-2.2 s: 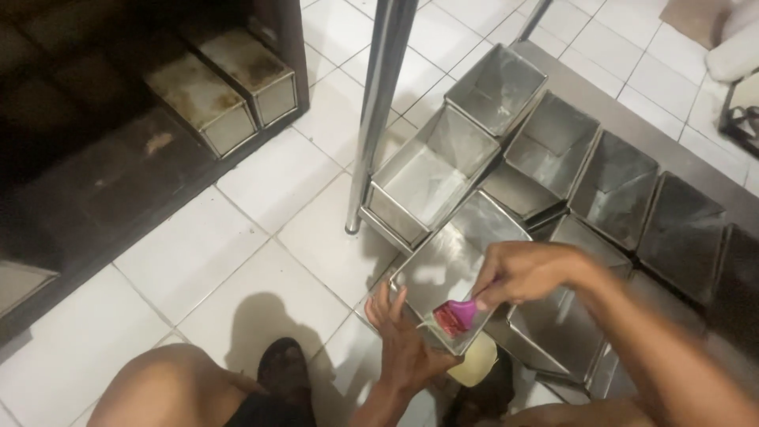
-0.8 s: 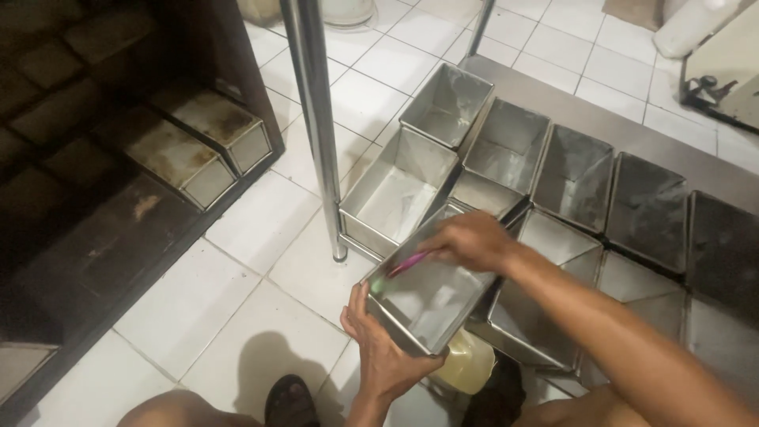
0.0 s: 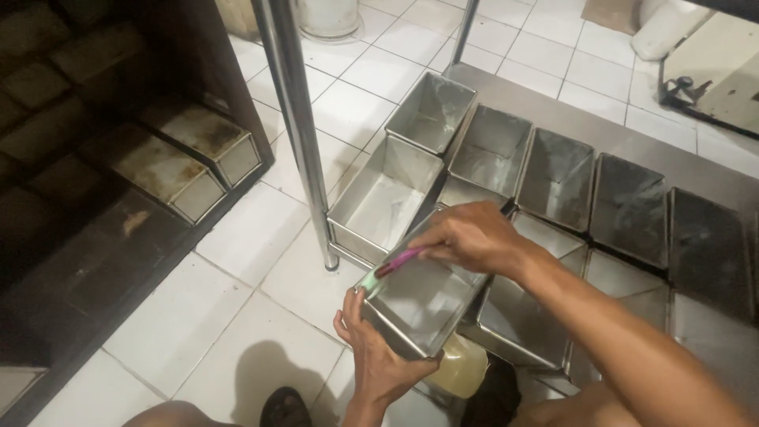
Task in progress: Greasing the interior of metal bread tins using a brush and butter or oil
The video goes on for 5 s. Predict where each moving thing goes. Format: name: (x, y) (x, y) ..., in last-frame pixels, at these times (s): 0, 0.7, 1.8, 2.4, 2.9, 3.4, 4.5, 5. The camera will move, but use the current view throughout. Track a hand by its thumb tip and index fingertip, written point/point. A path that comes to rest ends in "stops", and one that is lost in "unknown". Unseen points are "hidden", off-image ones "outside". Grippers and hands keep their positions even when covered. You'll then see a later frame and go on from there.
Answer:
purple-handled pastry brush: (395, 263) (403, 268) (471, 353) (483, 346) (492, 331) (467, 365) (528, 291) (508, 261)
metal bread tin: (422, 288) (428, 272) (432, 248) stops
metal bread tin: (530, 299) (530, 299) (492, 312) (496, 333) (495, 327) (495, 325) (496, 328) (496, 331)
left hand: (444, 364)/(374, 289) (452, 345)/(380, 286) (532, 395)/(439, 344) (527, 415)/(459, 358) (535, 413)/(461, 356) stops
right hand: (430, 255)/(414, 250) (440, 261)/(421, 254) (495, 356)/(489, 353) (479, 340)/(474, 333) (516, 325)/(499, 326) (492, 348)/(503, 362) (529, 291)/(535, 282) (528, 269)/(515, 266)

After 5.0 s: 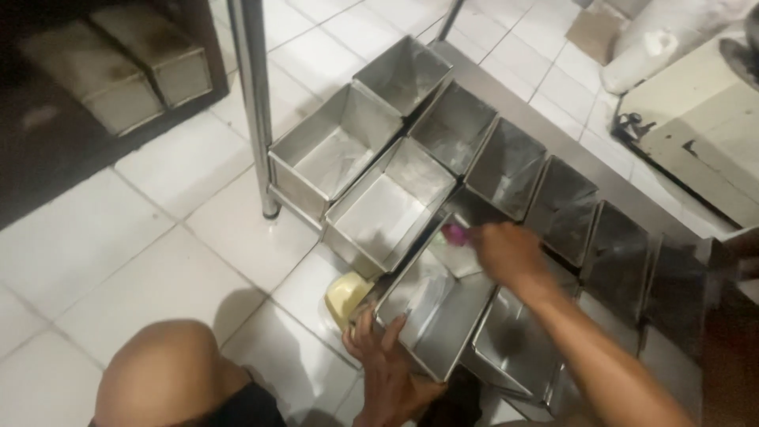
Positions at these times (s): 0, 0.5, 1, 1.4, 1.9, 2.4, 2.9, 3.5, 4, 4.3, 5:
purple-handled pastry brush: (458, 235) (421, 331) (500, 280) (454, 272) (460, 295) (432, 346) (454, 365) (428, 342) (414, 285) (431, 257) (443, 239)
left hand: (458, 375)/(401, 314) (454, 376)/(400, 318) (448, 374)/(404, 326) (443, 371)/(404, 330) (443, 370)/(406, 333) (438, 369)/(403, 330) (445, 372)/(398, 331) (440, 370)/(384, 320) (441, 375)/(384, 313) (443, 379)/(375, 308) (436, 377)/(377, 304)
right hand: (475, 244)/(463, 241) (442, 326)/(435, 329) (509, 268)/(522, 275) (470, 269)/(478, 266) (459, 298)/(490, 293) (440, 338)/(460, 339) (466, 365)/(461, 358) (447, 337)/(451, 342) (447, 298)/(433, 289) (457, 259)/(450, 256) (469, 231)/(482, 245)

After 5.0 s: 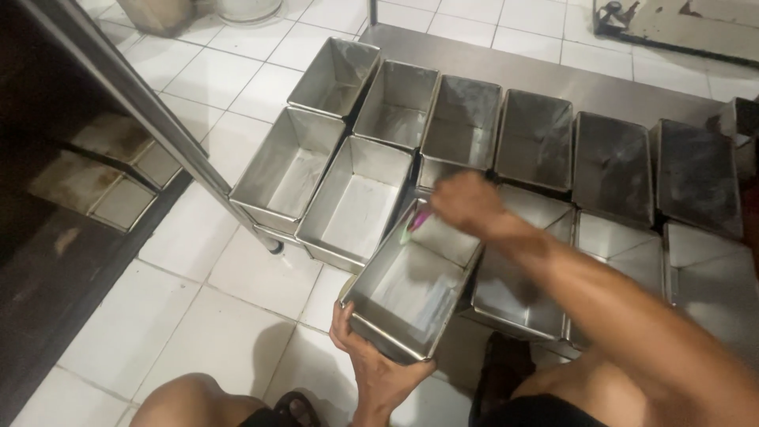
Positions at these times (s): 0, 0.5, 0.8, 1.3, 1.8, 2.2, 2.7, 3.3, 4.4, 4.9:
purple-handled pastry brush: (417, 222) (386, 250) (445, 160) (516, 246) (460, 309) (482, 266) (491, 282) (463, 342) (528, 248) (500, 233)
metal bread tin: (412, 280) (407, 278) (417, 267) (421, 215) stops
metal bread tin: (523, 268) (523, 268) (523, 268) (523, 268) (488, 269) (483, 278) (488, 293) (489, 293) (489, 298) (483, 307)
left hand: (430, 358)/(352, 306) (433, 353)/(342, 307) (441, 339)/(361, 307) (451, 283)/(369, 261) (537, 373)/(457, 304) (523, 346)/(430, 318) (519, 357)/(441, 327) (514, 362)/(449, 325) (523, 372)/(445, 326) (517, 382)/(446, 337)
right hand: (441, 207)/(458, 216) (403, 254)/(400, 244) (498, 155)/(482, 149) (510, 240)/(532, 252) (480, 311)/(483, 318) (499, 261)/(509, 265) (506, 283)/(507, 279) (484, 332)/(486, 347) (524, 261)/(560, 259) (532, 241)/(520, 232)

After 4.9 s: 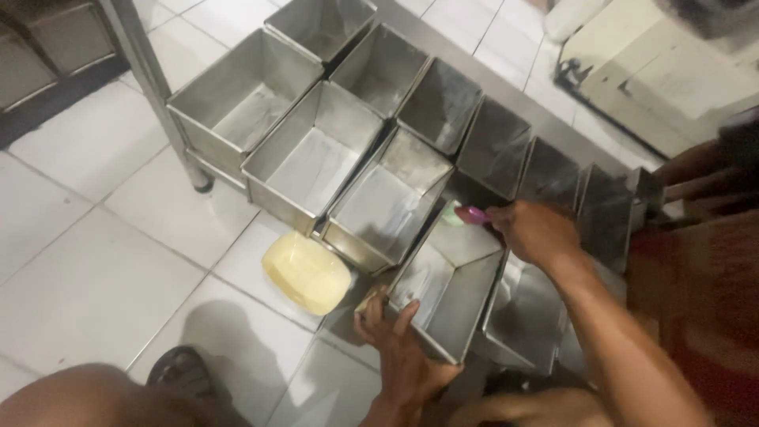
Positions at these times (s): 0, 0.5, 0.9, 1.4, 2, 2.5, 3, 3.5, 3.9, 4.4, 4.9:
purple-handled pastry brush: (471, 215) (487, 265) (443, 317) (488, 282) (443, 319) (463, 337) (432, 326) (415, 301) (466, 231) (441, 242) (433, 256)
metal bread tin: (446, 281) (444, 281) (446, 280) (444, 282) (448, 281) (443, 278) (441, 275) (453, 280) (462, 278) (469, 275) (469, 273)
left hand: (471, 350)/(418, 300) (456, 354)/(412, 309) (452, 349)/(419, 317) (455, 353)/(417, 319) (457, 350)/(418, 318) (455, 344)/(410, 315) (458, 346)/(395, 302) (462, 356)/(406, 299) (464, 355)/(392, 286) (464, 350)/(398, 288) (461, 352)/(398, 285)
right hand: (499, 225)/(488, 217) (487, 252)/(503, 237) (461, 310)/(448, 308) (503, 275)/(509, 270) (454, 306)/(464, 311) (477, 336)/(476, 336) (448, 314)/(457, 320) (444, 308)/(443, 308) (474, 243)/(464, 230) (456, 239)/(462, 241) (466, 250)/(449, 245)

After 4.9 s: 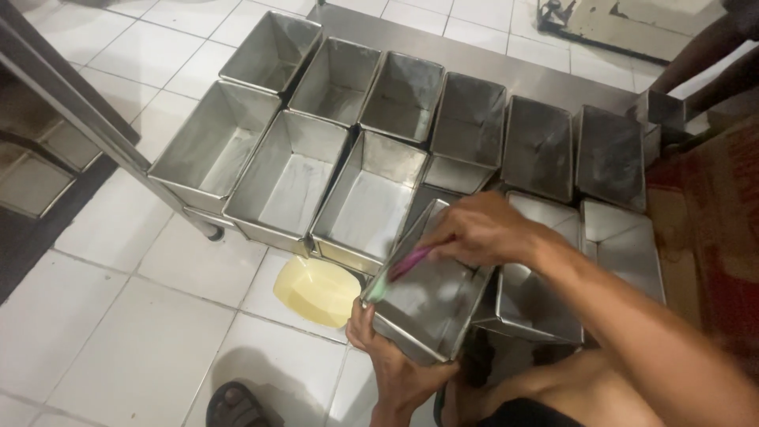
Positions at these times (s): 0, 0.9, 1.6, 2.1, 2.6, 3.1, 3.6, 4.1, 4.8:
purple-handled pastry brush: (404, 264) (438, 294) (529, 279) (474, 324) (493, 312) (512, 359) (504, 362) (520, 277) (554, 244)
metal bread tin: (427, 282) (412, 283) (435, 226) stops
metal bread tin: (540, 275) (540, 275) (540, 275) (513, 294) (519, 304) (522, 309) (515, 315) (509, 321) (505, 316)
left hand: (458, 353)/(374, 302) (458, 349)/(378, 321) (490, 303)/(397, 265) (541, 361)/(457, 330) (545, 389)/(488, 341) (544, 390)/(492, 345) (541, 389)/(492, 350) (539, 393)/(489, 351) (535, 392)/(485, 342)
right hand: (436, 252)/(421, 249) (444, 287)/(420, 261) (553, 283)/(565, 287) (490, 322)/(489, 320) (520, 309)/(494, 298) (534, 344)/(548, 329) (501, 346)/(512, 358) (519, 277)/(513, 273) (582, 251)/(572, 242)

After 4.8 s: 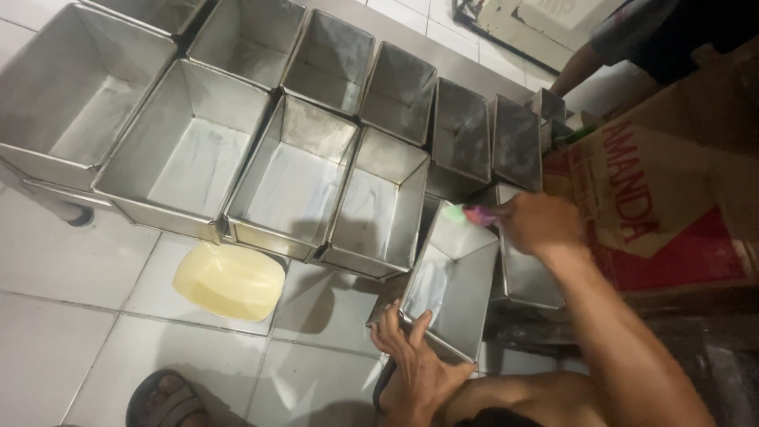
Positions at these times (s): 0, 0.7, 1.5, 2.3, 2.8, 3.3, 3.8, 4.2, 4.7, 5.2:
purple-handled pastry brush: (478, 215) (459, 254) (498, 268) (469, 337) (473, 349) (467, 343) (453, 342) (437, 317) (433, 283) (410, 268)
metal bread tin: (449, 282) (444, 284) (449, 284) (451, 292) (449, 295) (445, 290) (450, 291) (447, 283) (442, 277) (456, 268)
left hand: (468, 352)/(426, 313) (468, 355)/(425, 314) (465, 361)/(427, 320) (469, 365)/(429, 329) (462, 372)/(429, 331) (466, 362)/(420, 330) (466, 358)/(412, 323) (466, 356)/(402, 312) (464, 348)/(399, 302) (460, 350)/(401, 291)
right hand: (502, 219)/(493, 212) (467, 248)/(461, 250) (490, 267)/(503, 237) (472, 326)/(480, 328) (489, 344)/(481, 340) (493, 335)/(482, 330) (472, 330)/(471, 329) (468, 314)/(454, 312) (458, 295)/(443, 283) (430, 270)/(417, 265)

